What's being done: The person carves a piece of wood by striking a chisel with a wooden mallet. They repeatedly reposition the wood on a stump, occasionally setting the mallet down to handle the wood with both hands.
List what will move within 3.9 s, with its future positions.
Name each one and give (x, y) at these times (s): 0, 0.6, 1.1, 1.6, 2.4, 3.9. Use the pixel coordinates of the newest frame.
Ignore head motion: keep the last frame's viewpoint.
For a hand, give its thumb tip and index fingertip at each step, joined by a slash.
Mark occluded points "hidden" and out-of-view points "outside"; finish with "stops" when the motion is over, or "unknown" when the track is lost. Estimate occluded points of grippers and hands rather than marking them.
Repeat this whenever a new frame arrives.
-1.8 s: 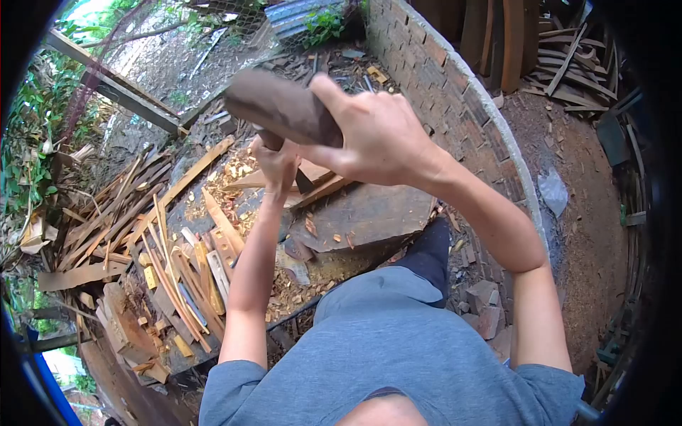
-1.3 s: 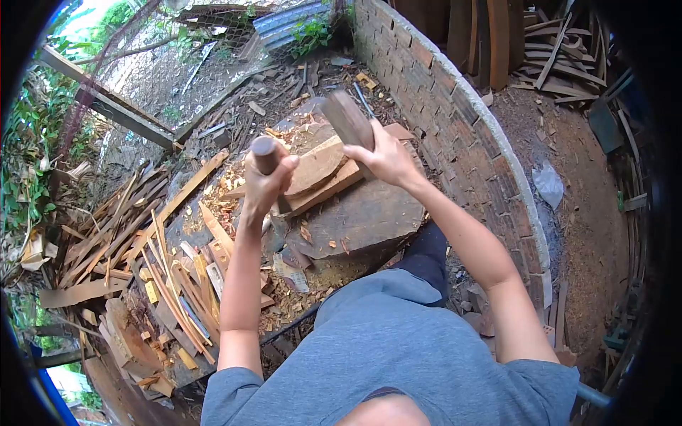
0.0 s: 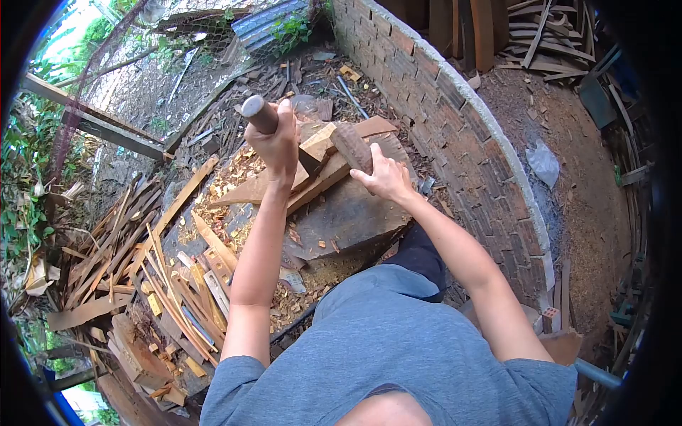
dark wooden block mallet: (354, 150) (354, 151) (281, 58) (263, 104) (347, 145) (352, 159)
wide chisel with round wooden handle: (272, 127) (270, 127) (274, 125) (285, 135) (248, 185) (218, 214)
left hand: (288, 102)/(284, 110) (280, 101)/(280, 111) (287, 104)/(284, 110) (298, 114)/(292, 112) (258, 187)/(256, 174) (231, 211)/(223, 192)
right hand: (354, 173)/(375, 153) (354, 173)/(375, 152) (291, 118)/(318, 66) (281, 129)/(290, 85) (348, 168)/(368, 144) (350, 179)/(368, 157)

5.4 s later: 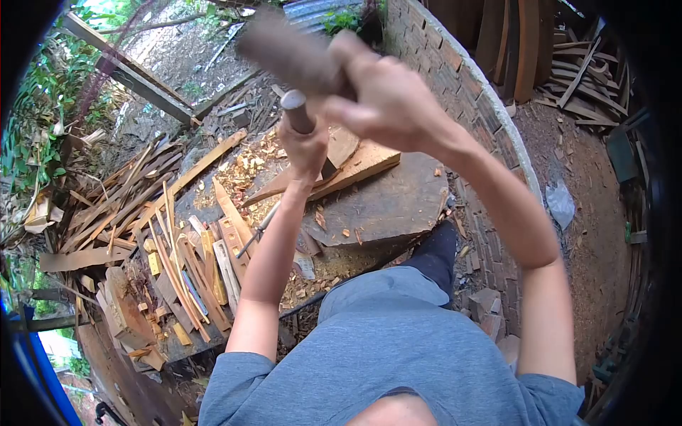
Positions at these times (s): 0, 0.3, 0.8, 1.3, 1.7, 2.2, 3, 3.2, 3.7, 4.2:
dark wooden block mallet: (298, 60) (276, 28) (385, 117) (387, 62) (328, 49) (383, 130) (383, 152) (383, 152) (384, 152) (381, 31)
wide chisel with round wooden handle: (304, 125) (305, 128) (283, 128) (321, 112) (323, 118) (273, 167) (308, 127) (309, 121) (325, 127) (330, 124)
left hand: (319, 111)/(313, 110) (320, 115)/(311, 118) (302, 102)/(296, 113) (337, 94)/(330, 106) (343, 114)/(332, 104) (279, 142)/(272, 151) (325, 102)/(320, 114) (328, 100)/(325, 116) (341, 105)/(337, 117) (351, 107)/(341, 116)
right hand: (322, 110)/(339, 63) (291, 74)/(311, 21) (380, 132)/(387, 122) (386, 87)/(394, 63) (351, 103)/(371, 57) (383, 147)/(399, 131) (386, 178)/(405, 152) (386, 178)/(406, 151) (386, 177)/(406, 154) (372, 77)/(398, 17)

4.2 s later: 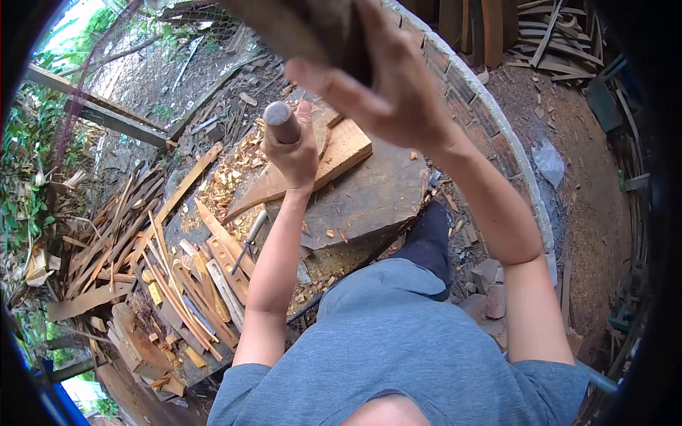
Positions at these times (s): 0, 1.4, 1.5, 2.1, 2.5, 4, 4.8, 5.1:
dark wooden block mallet: (304, 28) (260, 88) (233, 52) (254, 95) (335, 121) (225, 73) (332, 130) (320, 112)
wide chisel with round wooden handle: (287, 131) (280, 129) (281, 126) (265, 134) (229, 175) (250, 149) (237, 149) (248, 143)
left hand: (305, 109)/(297, 120) (302, 115)/(291, 113) (302, 116)/(293, 110) (280, 118)/(275, 118) (229, 145)/(228, 159) (267, 134)/(263, 140) (255, 126)/(249, 136) (265, 123)/(258, 130)
right hand: (300, 81)/(323, 6) (289, 125)/(305, 78) (268, 111)/(288, 60) (277, 125)/(298, 62) (342, 144)/(360, 116) (232, 128)/(251, 65) (330, 150)/(342, 128) (321, 137)/(334, 114)

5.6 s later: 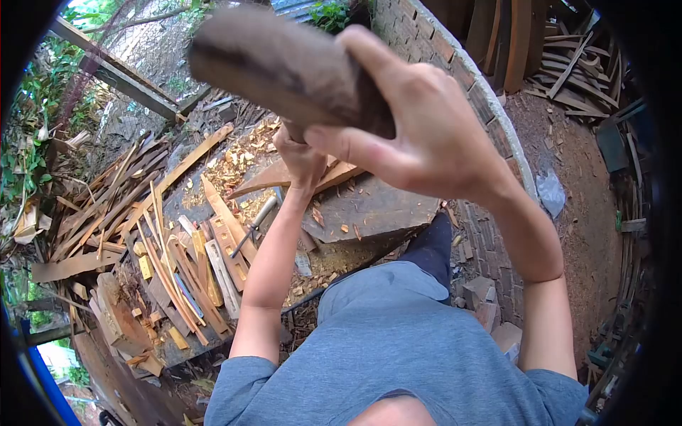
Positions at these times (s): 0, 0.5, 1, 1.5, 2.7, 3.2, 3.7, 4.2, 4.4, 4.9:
dark wooden block mallet: (293, 75) (320, 111) (371, 149) (371, 152) (338, 38) (293, 54) (308, 76) (360, 135) (372, 134) (366, 132)
wide chisel with round wooden handle: (296, 136) (305, 147) (247, 136) (269, 127) (298, 112) (291, 111) (274, 136) (255, 132) (271, 120) (291, 119)
left hand: (330, 117)/(320, 112) (332, 123)/(327, 118) (259, 107)/(254, 124) (285, 103)/(283, 120) (323, 101)/(318, 112) (311, 102)/(313, 109) (294, 123)/(289, 132) (274, 104)/(268, 116) (291, 92)/(286, 105) (311, 98)/(309, 115)
right hand: (328, 139)/(341, 68) (347, 154)/(364, 107) (374, 174)/(391, 147) (374, 176)/(395, 147) (336, 85)/(355, 39) (323, 97)/(341, 50) (325, 118)/(345, 77) (363, 159)/(382, 130) (374, 158)/(392, 131) (369, 156)/(387, 140)

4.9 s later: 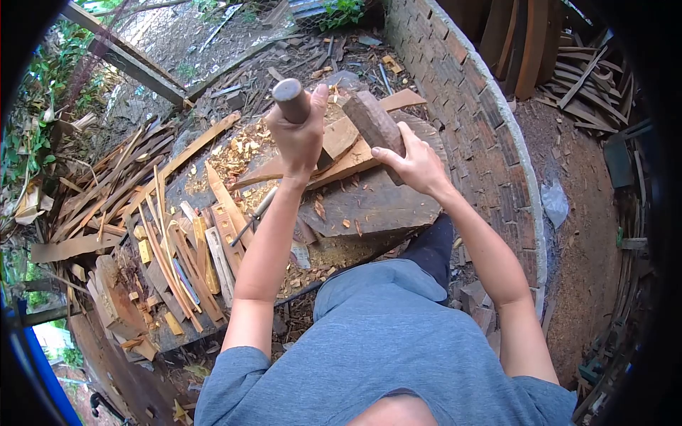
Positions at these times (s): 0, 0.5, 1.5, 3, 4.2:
dark wooden block mallet: (374, 128) (371, 38) (388, 108) (383, 116) (373, 111)
wide chisel with round wooden handle: (298, 111) (307, 115) (296, 107) (295, 100) (269, 111)
left hand: (320, 90)/(317, 107) (333, 102)/(322, 110) (319, 82)/(310, 91) (319, 79)/(313, 90) (290, 86)/(280, 94)
right hand: (375, 152)/(394, 138) (360, 94)/(380, 47) (392, 133)/(407, 116) (384, 141)/(401, 124) (376, 137)/(398, 108)

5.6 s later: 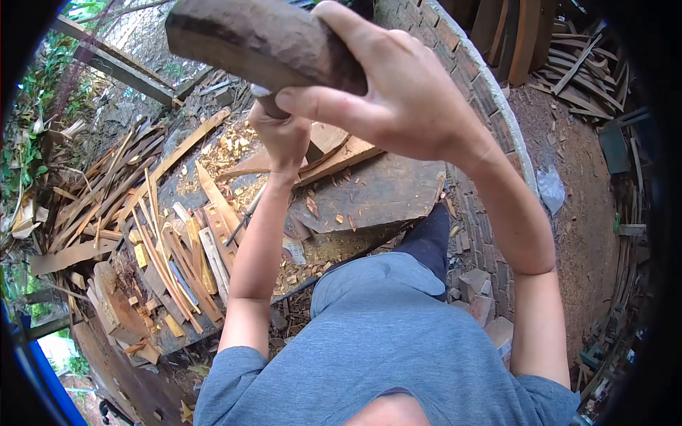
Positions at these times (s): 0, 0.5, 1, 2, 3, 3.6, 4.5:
dark wooden block mallet: (269, 45) (236, 30) (285, 50) (378, 124) (379, 124) (379, 121) (333, 49)
wide chisel with round wooden handle: (277, 110) (284, 117) (279, 109) (277, 106) (277, 105) (295, 124) (292, 124)
left hand: (303, 92)/(297, 91) (309, 104)/(307, 108) (305, 89)/(300, 93) (301, 82)/(290, 91) (302, 80)/(293, 92) (316, 103)/(311, 114) (316, 108)/(309, 112)
right hand: (303, 100)/(324, 39) (277, 75)/(299, 12) (327, 99)/(349, 49) (377, 145)/(399, 135) (378, 145)/(401, 126) (378, 140)/(399, 127) (349, 107)/(358, 50)

